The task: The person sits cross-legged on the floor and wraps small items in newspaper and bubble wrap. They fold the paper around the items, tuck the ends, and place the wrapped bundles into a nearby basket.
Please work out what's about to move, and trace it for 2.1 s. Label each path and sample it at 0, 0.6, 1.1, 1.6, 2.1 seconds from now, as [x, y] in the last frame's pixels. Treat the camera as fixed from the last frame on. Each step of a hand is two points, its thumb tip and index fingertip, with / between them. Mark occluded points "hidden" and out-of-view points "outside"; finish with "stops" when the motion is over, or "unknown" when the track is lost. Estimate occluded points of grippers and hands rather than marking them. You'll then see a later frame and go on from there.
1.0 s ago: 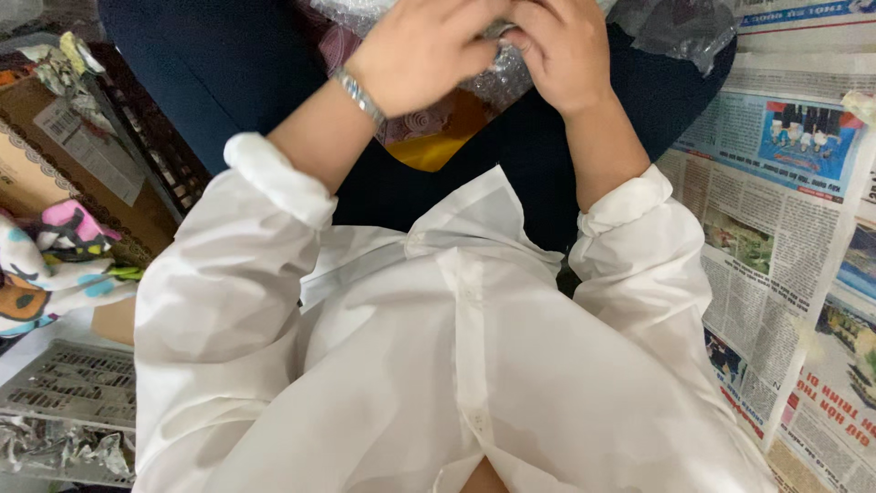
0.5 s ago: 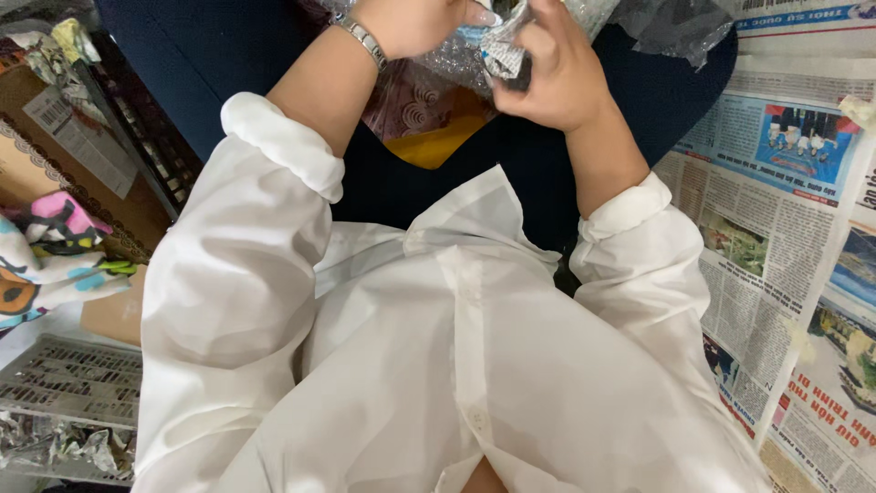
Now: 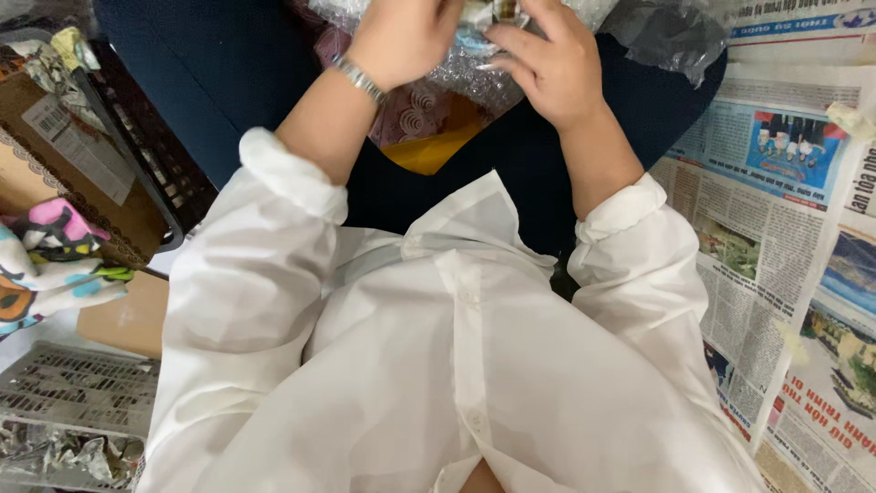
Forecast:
small item wrapped in newspaper: [485, 25] outside [496, 6] [487, 11] [494, 1]
right hand: [491, 67]/[490, 33] [506, 54]/[505, 45] [499, 64]/[504, 48] [479, 93]/[483, 40] [481, 82]/[468, 51]

